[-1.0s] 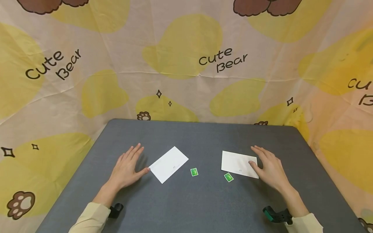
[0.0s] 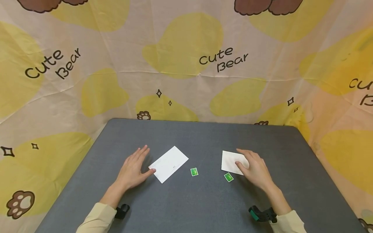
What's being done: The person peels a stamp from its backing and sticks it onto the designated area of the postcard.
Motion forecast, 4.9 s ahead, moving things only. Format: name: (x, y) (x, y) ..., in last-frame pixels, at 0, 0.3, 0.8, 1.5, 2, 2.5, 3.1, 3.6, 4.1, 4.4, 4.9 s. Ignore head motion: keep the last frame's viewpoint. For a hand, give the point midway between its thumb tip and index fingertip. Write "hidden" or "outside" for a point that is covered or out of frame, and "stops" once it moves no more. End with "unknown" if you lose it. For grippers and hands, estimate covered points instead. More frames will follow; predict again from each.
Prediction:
left hand: (150, 160) (152, 162) (155, 164) (157, 167) stops
right hand: (235, 157) (231, 158) (226, 160) (217, 164) (211, 165) (206, 166) (199, 168) (196, 168) (193, 170) stops

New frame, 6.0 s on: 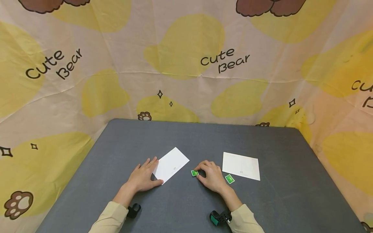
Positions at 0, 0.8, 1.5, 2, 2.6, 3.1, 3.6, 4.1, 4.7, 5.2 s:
green stamp: (195, 173) (195, 172) (195, 171) (198, 169) (200, 167) (201, 165) stops
right hand: (194, 174) (195, 175) (197, 171) (200, 169) (202, 168) (204, 167) stops

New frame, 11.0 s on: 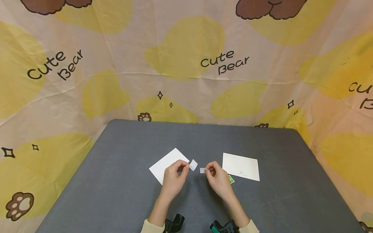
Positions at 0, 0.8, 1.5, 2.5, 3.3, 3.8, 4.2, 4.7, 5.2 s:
green stamp: (194, 165) (193, 164) (193, 165) (194, 166) (197, 168) (199, 170) (199, 171) (198, 170) (197, 168)
left hand: (187, 168) (186, 167) (186, 167) (187, 168) (191, 170) stops
right hand: (205, 171) (202, 175) (203, 176) (203, 168) (199, 164) (199, 166) stops

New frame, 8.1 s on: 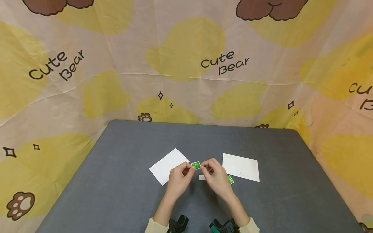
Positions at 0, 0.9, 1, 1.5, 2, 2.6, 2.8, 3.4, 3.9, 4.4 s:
green stamp: (196, 166) (197, 168) (198, 169) (199, 170) stops
left hand: (192, 170) (192, 170) (192, 170) (194, 175) (194, 175) (194, 176) (193, 175) (182, 171) (171, 172) (163, 171)

